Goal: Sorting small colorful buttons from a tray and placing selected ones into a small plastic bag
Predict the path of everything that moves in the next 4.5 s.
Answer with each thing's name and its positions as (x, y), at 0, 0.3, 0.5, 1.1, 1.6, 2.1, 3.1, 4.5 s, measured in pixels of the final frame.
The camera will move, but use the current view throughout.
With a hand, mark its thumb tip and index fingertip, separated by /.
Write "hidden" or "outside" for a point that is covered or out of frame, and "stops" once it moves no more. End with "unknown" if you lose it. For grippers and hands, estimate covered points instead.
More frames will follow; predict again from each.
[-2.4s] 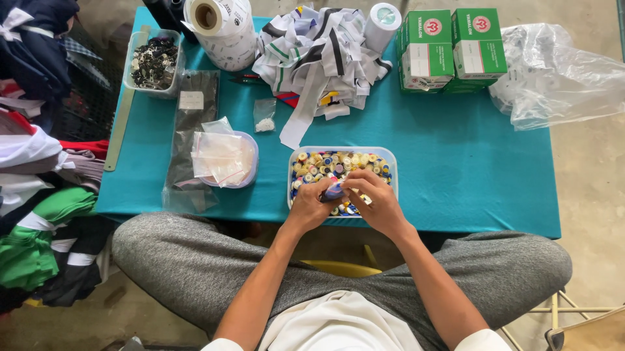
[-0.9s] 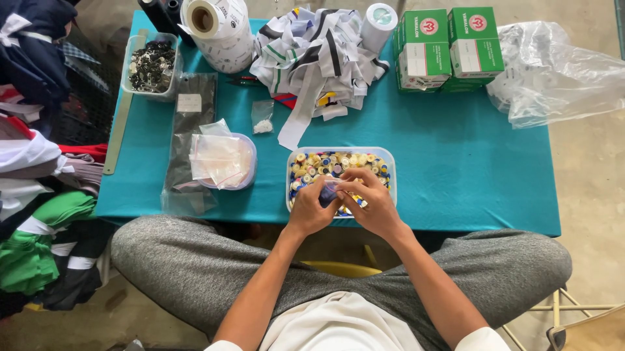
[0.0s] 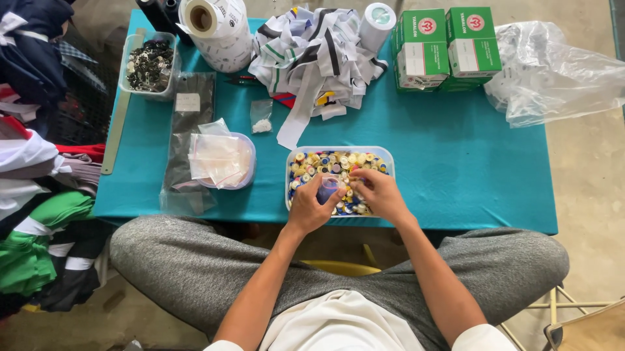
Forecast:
right hand: (352, 185)/(349, 174) (364, 168)/(354, 163) (364, 171)/(355, 162) (367, 183)/(357, 160) (360, 182)/(346, 174) (359, 177)/(349, 167) (353, 179)/(354, 171) (336, 194)/(336, 192)

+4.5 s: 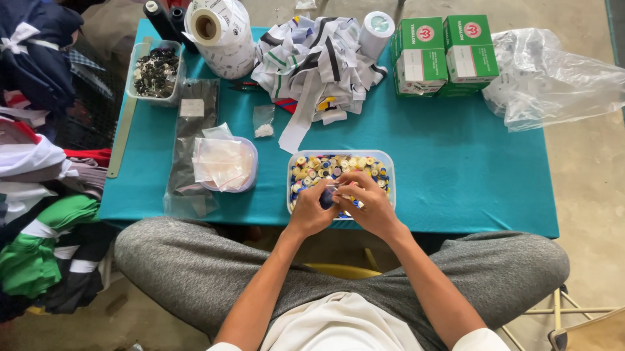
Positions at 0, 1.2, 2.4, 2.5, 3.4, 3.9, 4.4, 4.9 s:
left hand: (347, 197)/(341, 193) (345, 192)/(342, 187) (345, 193)/(336, 188) (343, 194)/(333, 191) stops
right hand: (336, 196)/(335, 194) (355, 183)/(347, 173) (349, 192)/(346, 183) (350, 191)/(346, 183) (356, 186)/(347, 180) (365, 179)/(356, 169) (361, 177)/(358, 167) (352, 185)/(349, 180)

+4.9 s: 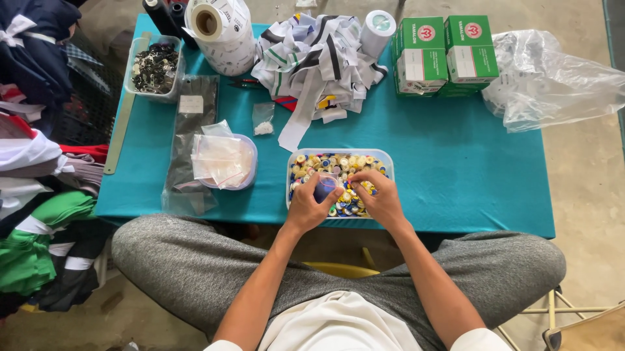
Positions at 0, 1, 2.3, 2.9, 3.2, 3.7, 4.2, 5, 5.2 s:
left hand: (346, 190)/(330, 190) (347, 198)/(344, 186) (348, 204)/(345, 186) (349, 202)/(344, 193) (347, 196)/(347, 185) (345, 197)/(343, 191) (348, 193)/(338, 189) (344, 190)/(339, 183) (344, 190)/(340, 182)
right hand: (353, 183)/(350, 178) (344, 189)/(343, 183) (348, 188)/(339, 183) (347, 190)/(341, 183) (346, 193)/(340, 185) (343, 195)/(336, 187) (348, 200)/(344, 176) (370, 168)/(359, 164) (363, 183)/(357, 162)

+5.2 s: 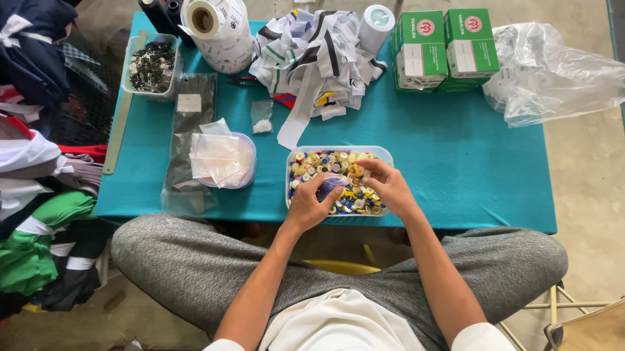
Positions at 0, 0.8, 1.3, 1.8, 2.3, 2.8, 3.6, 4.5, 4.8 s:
right hand: (363, 181)/(357, 160) (358, 184)/(350, 169) (351, 188)/(344, 182) (343, 187)/(340, 184) (348, 195)/(349, 181) (349, 186)/(347, 175) (357, 179)/(349, 172) (353, 178)/(353, 172) (342, 188)/(341, 185)

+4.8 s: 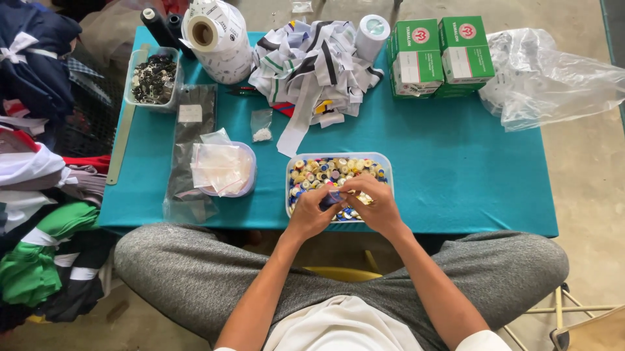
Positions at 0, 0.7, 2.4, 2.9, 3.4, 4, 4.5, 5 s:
small clear plastic bag of blue buttons: (331, 198) (329, 191) (320, 192) (326, 187) (326, 189) (327, 191) (329, 192) (325, 187)
left hand: (350, 202)/(345, 195) (345, 191)/(338, 191) (334, 193)/(329, 192) (338, 189)/(332, 188) (343, 189)/(335, 189) (344, 191)/(336, 190) (346, 196)/(335, 186) (340, 189)/(335, 178)
right hand: (341, 193)/(340, 190) (350, 185)/(344, 181) (601, 241)/(572, 220) (611, 224)/(584, 203) (544, 143)/(528, 133) (353, 208)/(349, 189) (356, 192)/(352, 182) (359, 190)/(357, 173)

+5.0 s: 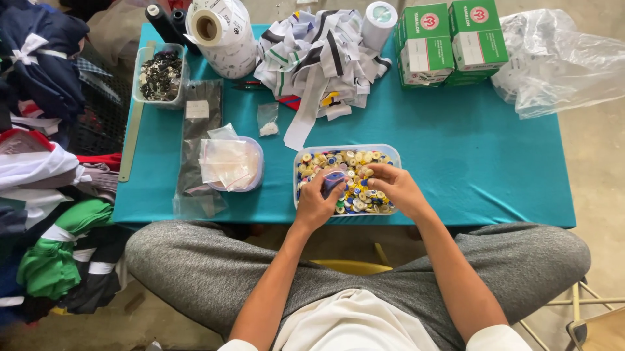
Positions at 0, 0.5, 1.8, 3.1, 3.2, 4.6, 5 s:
small clear plastic bag of blue buttons: (333, 181) (335, 184) (336, 190) (336, 182) (337, 181) (341, 192) (341, 193)
left hand: (348, 183)/(343, 172) (349, 183)/(345, 172) (356, 193)/(349, 182) (347, 186)/(342, 180) (347, 186)/(341, 180) (360, 195)/(351, 185) (355, 199)/(353, 185)

